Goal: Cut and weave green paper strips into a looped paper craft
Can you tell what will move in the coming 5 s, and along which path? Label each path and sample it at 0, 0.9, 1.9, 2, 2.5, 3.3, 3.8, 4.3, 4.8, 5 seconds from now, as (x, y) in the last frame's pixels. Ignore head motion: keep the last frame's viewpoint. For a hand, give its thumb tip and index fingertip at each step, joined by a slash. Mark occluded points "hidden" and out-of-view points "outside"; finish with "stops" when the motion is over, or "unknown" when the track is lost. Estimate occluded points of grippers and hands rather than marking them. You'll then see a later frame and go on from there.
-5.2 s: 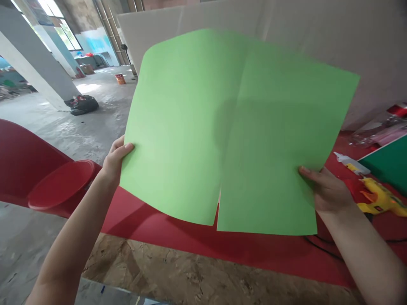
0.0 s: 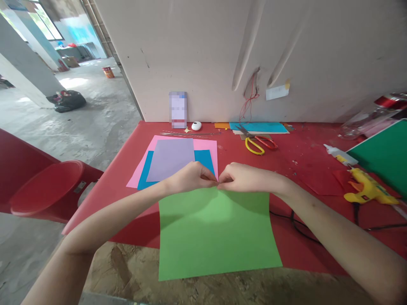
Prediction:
light green paper sheet: (218, 231) (218, 242) (226, 226) (227, 227) (232, 250) (216, 231) (203, 230) (174, 209) (198, 226) (199, 226)
left hand: (214, 185)/(216, 190) (212, 189)/(217, 193) (185, 180)/(188, 186) (181, 181)/(184, 184) (191, 189)/(195, 193) (186, 179)/(185, 185) (206, 186)/(205, 194) (178, 173)/(176, 178) (199, 182)/(190, 190) (200, 182)/(192, 190)
right hand: (222, 187)/(236, 188) (217, 193)/(232, 196) (226, 187)/(240, 196) (228, 187)/(243, 197) (202, 190)/(197, 194) (222, 186)/(220, 189) (216, 186)/(213, 189) (260, 167)/(257, 169) (201, 180)/(200, 183) (205, 180)/(202, 183)

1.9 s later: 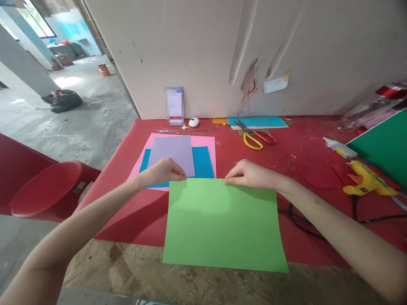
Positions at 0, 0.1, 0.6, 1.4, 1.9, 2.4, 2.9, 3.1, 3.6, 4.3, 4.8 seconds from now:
light green paper sheet: (224, 223) (225, 223) (231, 246) (214, 228) (201, 227) (172, 207) (196, 223) (196, 223) (181, 211) (200, 215) (224, 204)
left hand: (183, 178)/(186, 183) (179, 178)/(181, 182) (188, 186)/(193, 190) (182, 176)/(182, 183) (203, 183)/(203, 191) (174, 171)/(173, 176) (196, 179)/(187, 187) (197, 179)/(190, 188) (180, 174)/(176, 181) (187, 176)/(187, 180) (193, 223)/(197, 210)
right hand: (224, 183)/(237, 192) (225, 183)/(240, 193) (199, 187)/(195, 191) (220, 182)/(218, 186) (213, 183)/(211, 186) (258, 163)/(255, 164) (198, 177)/(197, 180) (203, 177)/(200, 180) (244, 157)/(240, 158) (232, 172)/(227, 175) (254, 169)/(251, 167)

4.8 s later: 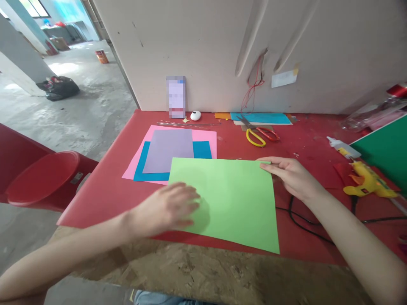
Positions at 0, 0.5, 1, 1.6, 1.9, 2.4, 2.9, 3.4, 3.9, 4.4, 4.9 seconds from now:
light green paper sheet: (224, 200) (220, 199) (209, 184) (213, 213) (208, 200) (205, 211) (208, 213) (205, 217) (187, 209) (173, 214) (186, 212)
left hand: (193, 218)/(197, 205) (187, 225)/(199, 222) (170, 142)/(168, 145) (230, 187)/(226, 156) (229, 160)/(216, 173) (178, 163)/(165, 169) (189, 172)/(180, 178) (196, 172)/(193, 181) (185, 169)/(183, 175) (200, 170)/(200, 177) (195, 169)/(197, 176)
right hand: (257, 165)/(254, 163) (252, 170)/(248, 169) (265, 157)/(239, 168) (243, 167)/(252, 157) (237, 149)/(239, 141) (246, 152)/(246, 152) (210, 168)/(207, 171) (202, 172)/(198, 174) (227, 168)/(225, 172) (241, 162)/(240, 165) (223, 170)/(220, 174)

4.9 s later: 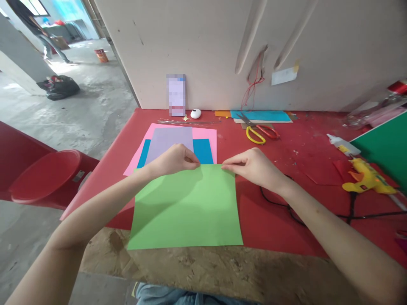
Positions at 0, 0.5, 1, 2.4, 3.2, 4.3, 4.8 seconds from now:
light green paper sheet: (186, 208) (213, 193) (212, 193) (227, 153) (206, 172) (216, 180) (216, 188)
left hand: (195, 166)/(197, 173) (164, 153)/(169, 153) (184, 216)/(197, 217) (118, 159)/(157, 172) (157, 161)/(158, 154) (161, 157)/(159, 152) (161, 149)/(160, 150)
right hand: (223, 166)/(219, 170) (248, 160)/(246, 160) (243, 161)/(240, 162) (295, 148)/(291, 141) (260, 150)/(259, 146) (279, 152)/(280, 152) (279, 155)/(278, 161)

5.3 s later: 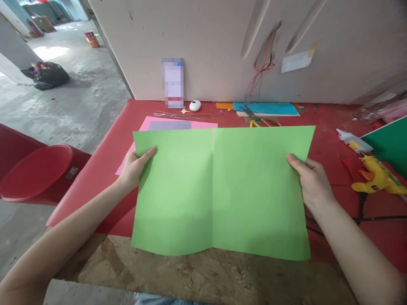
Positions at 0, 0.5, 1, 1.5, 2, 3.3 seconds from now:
light green paper sheet: (216, 191) (212, 203) (211, 212) (209, 213) (202, 212) (242, 175)
left hand: (157, 148)/(158, 150) (161, 143)/(159, 149) (170, 150)/(157, 159) (158, 149)/(149, 160) (132, 137)/(142, 143) (132, 179)/(134, 183)
right hand: (285, 154)/(283, 160) (266, 154)/(270, 147) (254, 150)/(258, 153) (265, 145)/(269, 149) (243, 181)/(256, 178) (271, 170)/(271, 171)

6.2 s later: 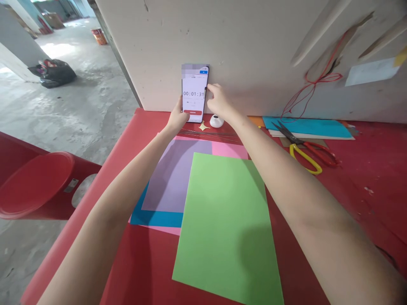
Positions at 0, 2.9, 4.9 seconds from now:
light green paper sheet: (224, 225) (214, 226) (223, 245)
left hand: (189, 114)/(191, 93) outside/(204, 287) outside

